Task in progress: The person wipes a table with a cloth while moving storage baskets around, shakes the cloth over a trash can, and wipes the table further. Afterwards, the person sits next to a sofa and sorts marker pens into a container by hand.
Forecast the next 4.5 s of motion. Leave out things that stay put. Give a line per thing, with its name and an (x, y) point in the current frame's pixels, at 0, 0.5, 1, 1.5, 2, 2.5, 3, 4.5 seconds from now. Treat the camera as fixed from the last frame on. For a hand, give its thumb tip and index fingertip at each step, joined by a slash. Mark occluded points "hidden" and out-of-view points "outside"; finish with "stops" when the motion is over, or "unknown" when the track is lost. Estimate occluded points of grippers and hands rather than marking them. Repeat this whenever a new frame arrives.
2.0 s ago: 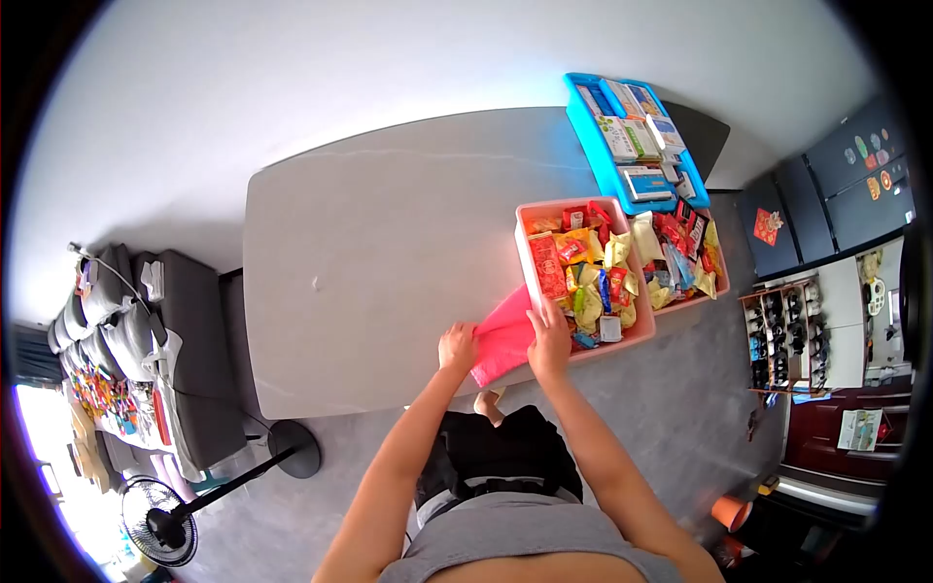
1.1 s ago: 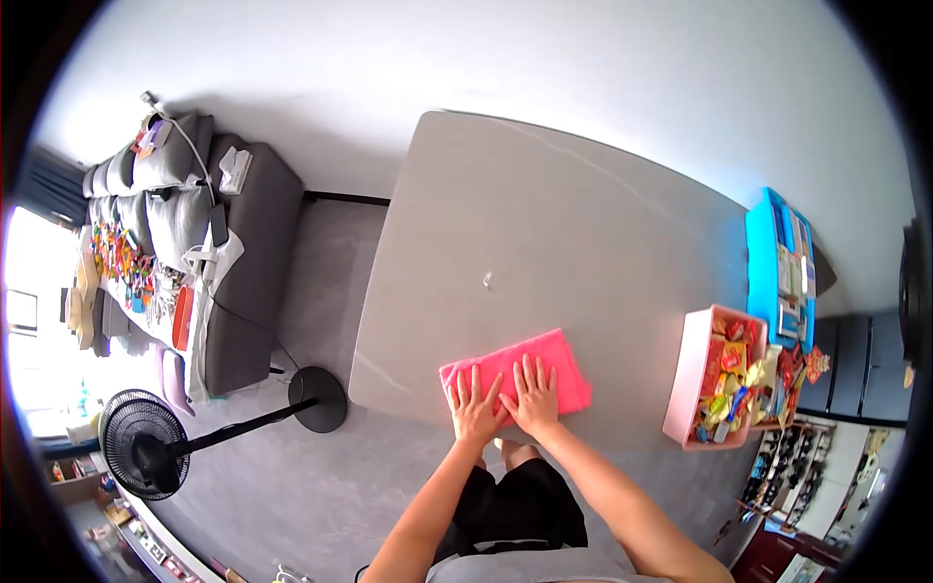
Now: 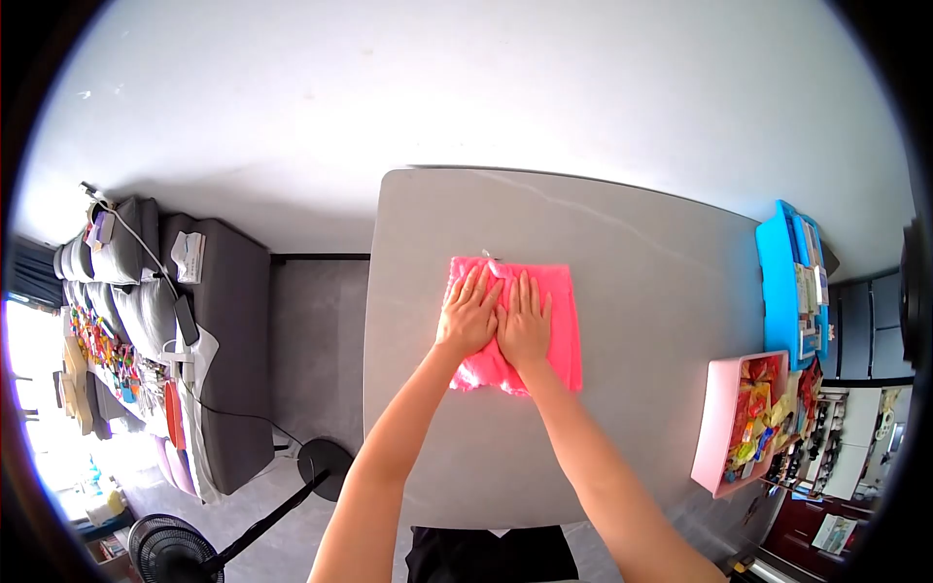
pink cloth: (513, 325) (473, 466) (442, 382) (473, 250) (613, 308) (565, 411) (460, 260) (682, 262)
small white scrap: (487, 254) (661, 394) stops
left hand: (492, 311)/(499, 283) (445, 469)/(438, 445) (423, 373)/(397, 347) (466, 238)/(469, 206) (621, 300)/(632, 267) (558, 403)/(553, 370) (441, 254)/(417, 225) (680, 252)/(679, 230)
right hand: (499, 308)/(519, 281) (466, 490)/(466, 458) (434, 392)/(428, 365) (466, 262)/(477, 238) (610, 321)/(625, 303) (554, 426)/(566, 401) (452, 269)/(451, 239) (680, 266)/(686, 246)

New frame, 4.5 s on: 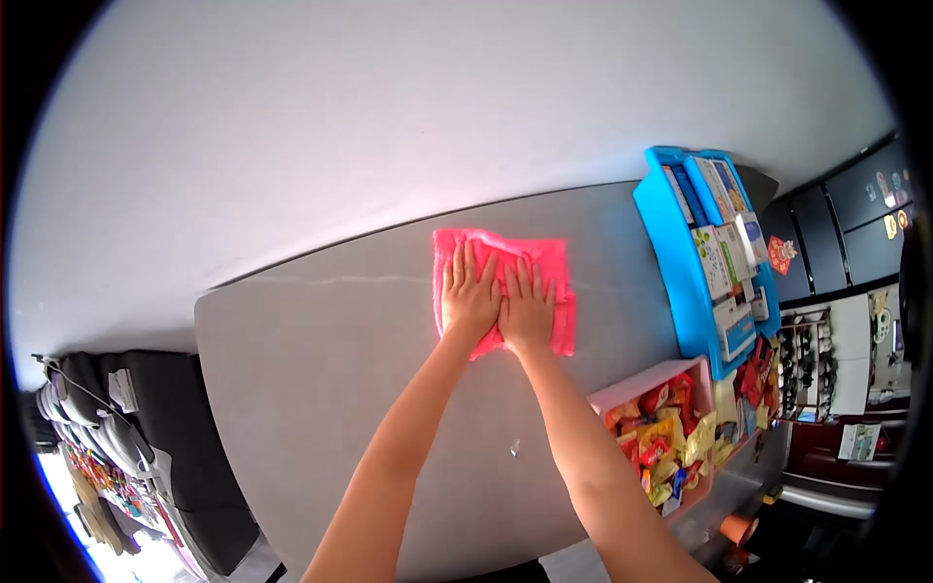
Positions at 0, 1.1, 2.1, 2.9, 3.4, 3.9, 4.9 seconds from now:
pink cloth: (504, 291) (249, 321) (329, 538) (486, 488) (508, 416) (421, 531) (442, 320)
left hand: (497, 282)/(490, 252) (236, 313)/(227, 290) (319, 539)/(290, 526) (486, 486)/(467, 453) (505, 407)/(492, 368) (410, 531)/(379, 508) (436, 320)/(422, 288)
right hand: (504, 297)/(510, 267) (242, 322)/(241, 297) (330, 555)/(315, 538) (485, 500)/(492, 479) (504, 427)/(520, 404) (420, 541)/(420, 522) (445, 327)/(447, 298)

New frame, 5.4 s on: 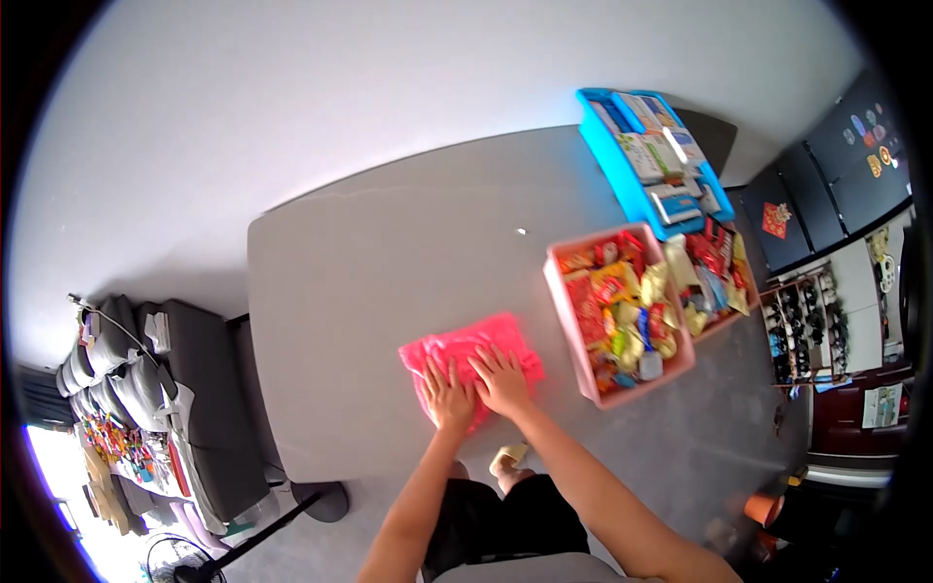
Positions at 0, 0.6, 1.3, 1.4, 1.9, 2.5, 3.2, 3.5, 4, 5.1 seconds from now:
pink cloth: (472, 367) (465, 375) (465, 375) (465, 375) (465, 375) (476, 349) (514, 165) (549, 160) (586, 240) (497, 168)
pink basket of red and yellow snacks: (621, 313) (614, 314) (295, 258) (285, 256) (281, 229) stops
left hand: (471, 381)/(449, 358) (572, 341)/(567, 333) (302, 303)/(294, 299) (293, 298)/(288, 296) (282, 255)/(286, 274) (494, 354)/(483, 318) (522, 166)/(522, 143) (557, 155)/(557, 136) (596, 243)/(605, 224) (500, 166)/(500, 145)
right hand: (476, 381)/(474, 358) (615, 399)/(636, 376) (356, 295)/(364, 267) (344, 286)/(353, 258) (336, 237)/(344, 222) (516, 260)/(514, 251) (543, 165)/(543, 152) (552, 145)/(561, 135) (591, 236)/(609, 223) (498, 159)/(500, 145)

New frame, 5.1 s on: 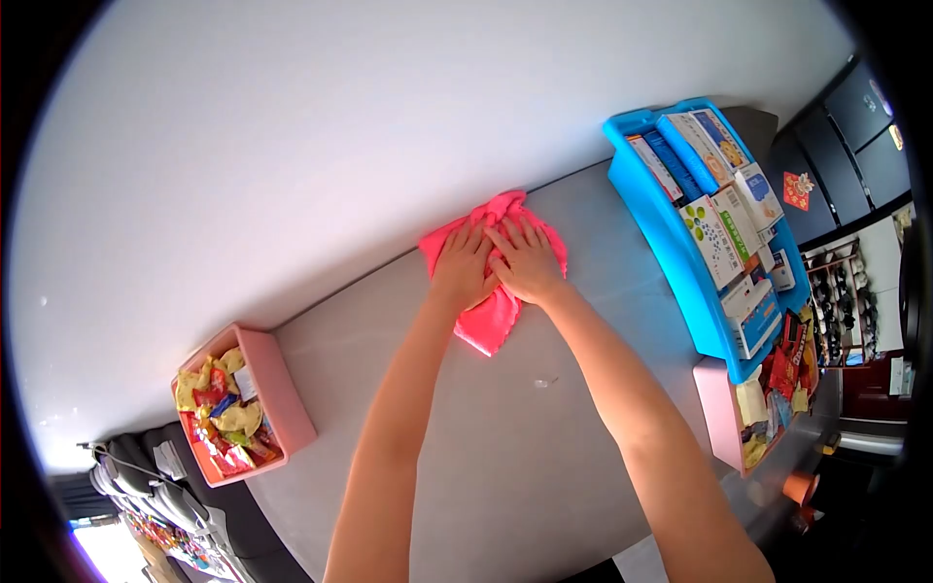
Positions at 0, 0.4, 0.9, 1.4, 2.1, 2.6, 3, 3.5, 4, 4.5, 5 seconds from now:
pink cloth: (493, 265) (518, 355) (565, 478) (534, 343) (513, 340) (509, 533) (470, 515) (374, 489) (336, 568) (497, 572) (616, 519)
left hand: (498, 270)/(492, 230) (533, 364)/(517, 321) (578, 491)/(566, 459) (542, 341)/(532, 303) (518, 347)/(507, 306) (519, 543)/(495, 525) (476, 522)/(456, 496) (376, 495)/(356, 470) (341, 575)/(320, 565) (508, 579)/(481, 570) (618, 520)/(614, 494)
right hand: (493, 260)/(490, 229) (526, 359)/(519, 322) (579, 493)/(576, 464) (542, 331)/(534, 296) (518, 341)/(514, 303) (514, 549)/(500, 531) (471, 520)/(453, 499) (373, 491)/(352, 470) (334, 578)/(312, 567) outside/(500, 575) (620, 523)/(651, 496)

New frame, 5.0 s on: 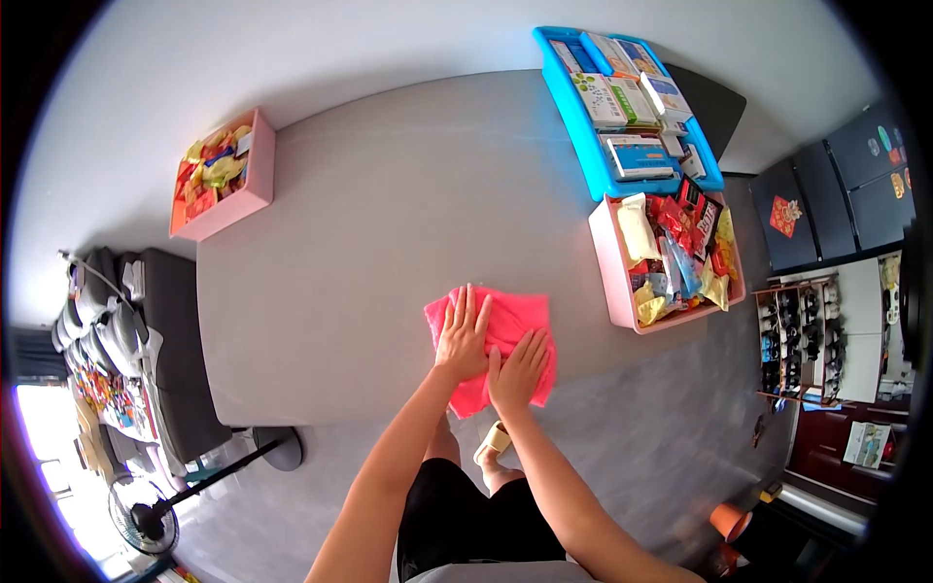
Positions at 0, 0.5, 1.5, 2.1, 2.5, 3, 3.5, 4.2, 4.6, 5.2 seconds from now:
pink cloth: (491, 345) (506, 292) (507, 288) (507, 288) (507, 288) (507, 288) (507, 288) (507, 288) (507, 288) (492, 289)
pink snack basket with black packet: (669, 258) (669, 258) (642, 314) (375, 200) (322, 131) (324, 123) stops
blue basket of medicine boxes: (627, 112) (627, 112) (627, 112) (627, 112) (627, 112) (627, 112) (626, 113) (553, 126) (511, 95) (514, 95)
left hand: (493, 346)/(488, 297) (515, 294)/(530, 255) (560, 350)/(558, 349) (302, 243)/(311, 240) (257, 232)/(266, 229) (312, 215)/(321, 211) (582, 144)/(574, 144) (568, 172)/(566, 176) (554, 121)/(550, 125) (517, 305)/(479, 272)
right hand: (494, 350)/(532, 332) (522, 293)/(543, 276) (645, 376)/(645, 366) (395, 262)/(402, 254) (324, 170)/(330, 168) (366, 174)/(388, 173) (649, 182)/(647, 182) (677, 168)/(662, 166) (614, 123)/(598, 124) (531, 283)/(531, 256)

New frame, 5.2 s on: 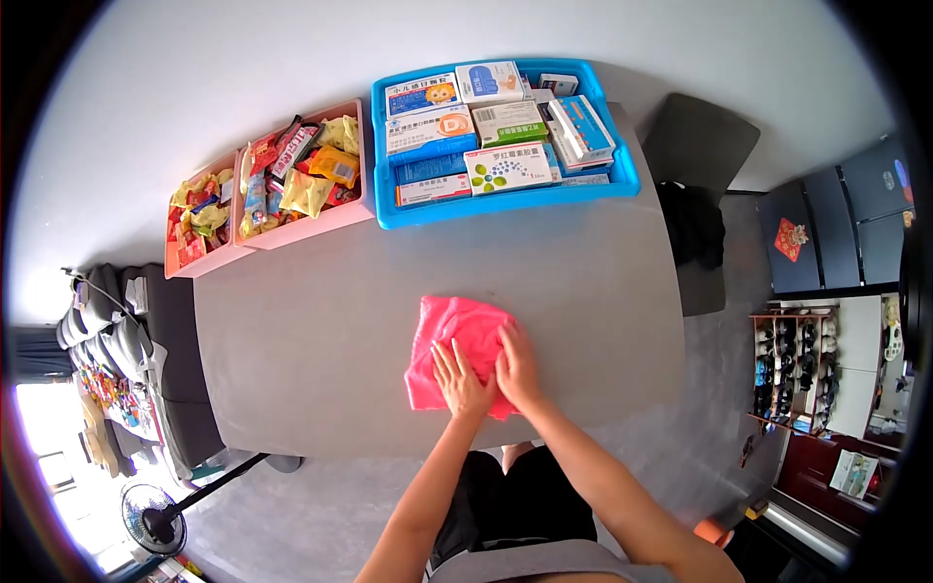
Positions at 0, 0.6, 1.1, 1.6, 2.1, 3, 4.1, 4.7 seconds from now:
pink cloth: (465, 354) (470, 302) (599, 252) (654, 288) (622, 365) (429, 361) (310, 400) (543, 376)
left hand: (489, 370)/(453, 339) (503, 327)/(507, 276) (623, 263)/(630, 231) (665, 292)/(680, 292) (636, 395)/(650, 375) (419, 347)/(398, 322) (320, 395)/(301, 383) (580, 378)/(560, 356)
right hand: (503, 353)/(503, 327) (495, 339)/(506, 313) (634, 278)/(635, 256) (696, 276)/(694, 262) (689, 355)/(692, 340) (538, 394)/(534, 379) (500, 387)/(502, 385) (644, 392)/(645, 388)

